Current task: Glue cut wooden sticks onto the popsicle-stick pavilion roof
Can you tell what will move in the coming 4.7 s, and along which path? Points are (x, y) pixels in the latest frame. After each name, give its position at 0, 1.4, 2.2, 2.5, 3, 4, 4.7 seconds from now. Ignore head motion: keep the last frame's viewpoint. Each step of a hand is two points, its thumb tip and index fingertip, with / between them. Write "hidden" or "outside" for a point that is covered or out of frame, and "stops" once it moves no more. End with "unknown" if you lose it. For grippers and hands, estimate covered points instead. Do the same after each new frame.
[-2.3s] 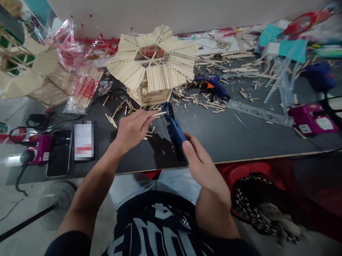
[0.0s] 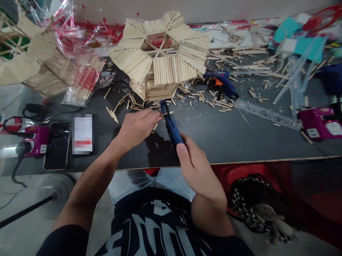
blue ratchet cutter: (172, 128) (168, 127) (165, 126) (164, 128) (167, 128) (164, 124) (162, 124)
thin wooden stick: (162, 115) (161, 113) (153, 117) (153, 117) (155, 116) (154, 112) (152, 113)
left hand: (161, 119)/(159, 118) (158, 117)/(156, 118) (155, 118)/(152, 121) (152, 118)/(149, 122) (156, 117)/(152, 123) (153, 115)/(151, 122) (151, 115)/(148, 120)
right hand: (179, 144)/(171, 133) (173, 140)/(165, 141) (170, 141)/(166, 144) (164, 142)/(165, 139) (169, 140)/(167, 144) (164, 136)/(165, 141) (163, 136)/(164, 140)

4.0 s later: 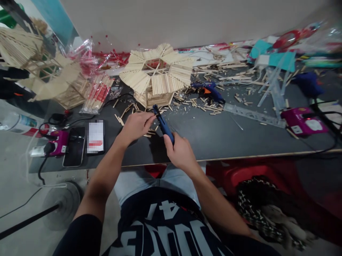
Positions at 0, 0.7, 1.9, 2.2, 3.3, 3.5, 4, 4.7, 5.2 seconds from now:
blue ratchet cutter: (164, 126) (163, 126) (229, 133) (214, 137) (177, 132) stops
popsicle-stick pavilion with open-centered roof: (157, 78) (157, 78) (157, 78) (157, 78) (157, 78) (157, 78) (157, 78) (148, 74) (153, 71)
thin wooden stick: (155, 116) (153, 117) (179, 128) hidden hidden hidden (156, 117) (154, 122) (157, 113)
left hand: (154, 118)/(153, 124) (153, 119)/(151, 123) (169, 131)/(176, 126) (179, 134)/(177, 136) (156, 125)/(163, 124) (160, 125)/(159, 124) (154, 114)/(153, 117) (157, 124)/(157, 122) (159, 116)/(158, 116)
right hand: (164, 135)/(166, 141) (163, 135)/(165, 140) (224, 149)/(218, 153) (207, 149)/(215, 139) (178, 139)/(185, 126) (176, 138)/(186, 124) (170, 130)/(180, 120) (161, 98)/(161, 102) (213, 85)/(220, 79)

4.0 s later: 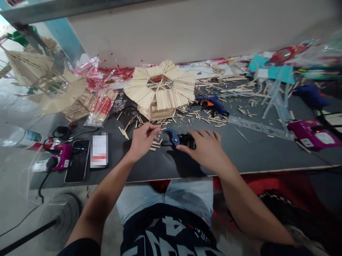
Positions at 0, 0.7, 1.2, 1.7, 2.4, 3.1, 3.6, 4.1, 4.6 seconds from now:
blue hot glue gun with orange trigger: (214, 103) (214, 103) (214, 103) (211, 100) (221, 83) (228, 80) (216, 81) (211, 84) (210, 84)
popsicle-stick pavilion with open-centered roof: (161, 90) (154, 88) (162, 83) stops
thin wooden stick: (161, 129) (159, 134) (163, 127) (174, 101) (156, 82) (154, 92) (156, 94) stops
left hand: (160, 127)/(158, 129) (163, 137)/(162, 134) (166, 129)/(164, 129) (177, 108)/(180, 100) (158, 91)/(153, 92) (153, 99)/(158, 96) (154, 100)/(158, 99) (156, 101)/(156, 98) (157, 101)/(156, 100)
right hand: (176, 143)/(186, 132) (166, 110)/(165, 113) (217, 97)/(223, 91) (206, 105)/(216, 102) (212, 93)/(217, 92) (219, 91)/(221, 90) (207, 92)/(210, 86) (203, 96)/(205, 89) (202, 97)/(205, 85)

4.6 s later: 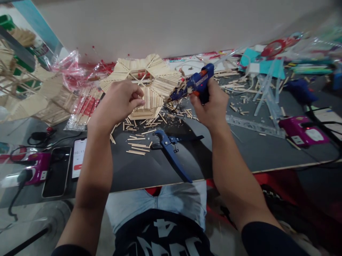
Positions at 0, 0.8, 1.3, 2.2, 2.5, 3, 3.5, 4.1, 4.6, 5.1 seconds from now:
blue hot glue gun with orange trigger: (198, 83) (199, 82) (202, 81) (218, 75) (216, 75) (215, 77) (214, 78) (212, 78) stops
thin wooden stick: (142, 97) (146, 98) (157, 98) (164, 102) stops
left hand: (143, 103)/(141, 102) (145, 101)/(144, 101) (156, 101)/(154, 98) (164, 105)/(161, 104) (164, 105)/(160, 105) (163, 105)/(162, 106) (163, 106)/(164, 105) (162, 108)/(162, 104) stops
right hand: (191, 97)/(194, 83) (192, 96)/(195, 89) (192, 95)/(198, 90) (203, 88)/(210, 86) (203, 88)/(210, 86) (201, 88)/(209, 86) (202, 88)/(209, 87) (200, 90)/(207, 89) stops

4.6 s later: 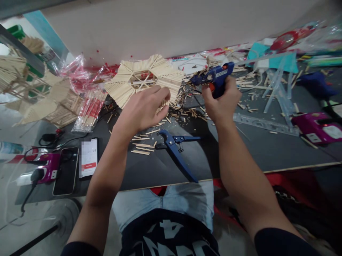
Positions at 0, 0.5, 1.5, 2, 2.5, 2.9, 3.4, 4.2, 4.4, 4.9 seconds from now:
blue hot glue gun with orange trigger: (216, 77) (216, 78) (220, 80) (218, 89) (209, 96) (206, 97) (219, 102) stops
left hand: (165, 106)/(166, 103) (164, 107)/(168, 102) (141, 101)/(140, 103) (150, 138)/(148, 141) (143, 137)/(144, 138) (142, 138)/(147, 138) (143, 135)/(149, 133) (144, 135)/(143, 136) (144, 135)/(143, 136) (144, 133)/(146, 129)
right hand: (205, 89)/(211, 87) (205, 88)/(211, 86) (205, 92)/(212, 91) (201, 99)/(210, 99) (200, 104)/(215, 99) (195, 98)/(198, 93) (191, 99)/(189, 98) stops

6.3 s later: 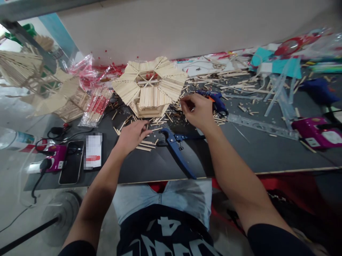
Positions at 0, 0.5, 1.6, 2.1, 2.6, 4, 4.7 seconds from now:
short cut wooden stick piece: hidden hidden (164, 122) (172, 119) (195, 115) (175, 102) (172, 103)
left hand: (150, 132)/(149, 124) (147, 129)/(147, 124) (148, 130)/(148, 128) (149, 130)/(149, 128) (149, 131)/(149, 129) (150, 133)/(150, 131) (150, 134)/(149, 132)
right hand: (183, 103)/(180, 104) (171, 118)/(169, 120) (165, 125)/(165, 126) (174, 121)/(171, 123) (200, 118)/(197, 118) (177, 105)/(178, 104) (175, 104)/(173, 105)

